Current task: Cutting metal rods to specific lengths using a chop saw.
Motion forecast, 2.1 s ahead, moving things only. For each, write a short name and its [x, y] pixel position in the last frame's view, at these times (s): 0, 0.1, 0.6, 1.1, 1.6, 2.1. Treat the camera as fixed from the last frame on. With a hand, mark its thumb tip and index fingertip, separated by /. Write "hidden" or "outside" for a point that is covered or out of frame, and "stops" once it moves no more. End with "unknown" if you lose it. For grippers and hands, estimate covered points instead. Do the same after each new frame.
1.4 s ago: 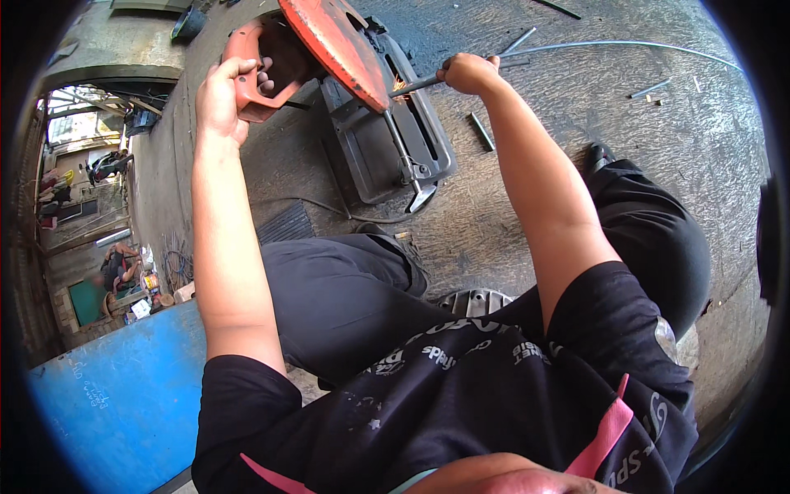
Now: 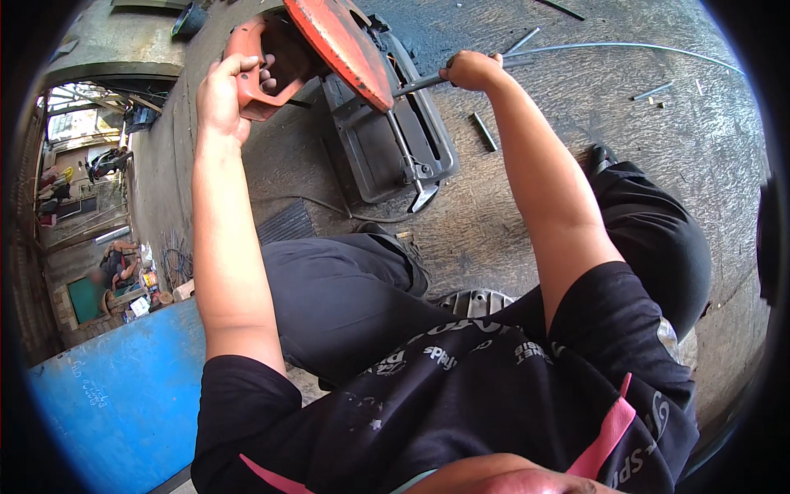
short metal rod: [448, 75] [448, 75] [450, 74] [452, 134] [435, 150] [441, 143]
right hand: [443, 74]/[452, 74] [443, 73]/[453, 73] [440, 70]/[452, 72] [444, 118]/[448, 140] [424, 132]/[431, 155] [429, 128]/[434, 149]

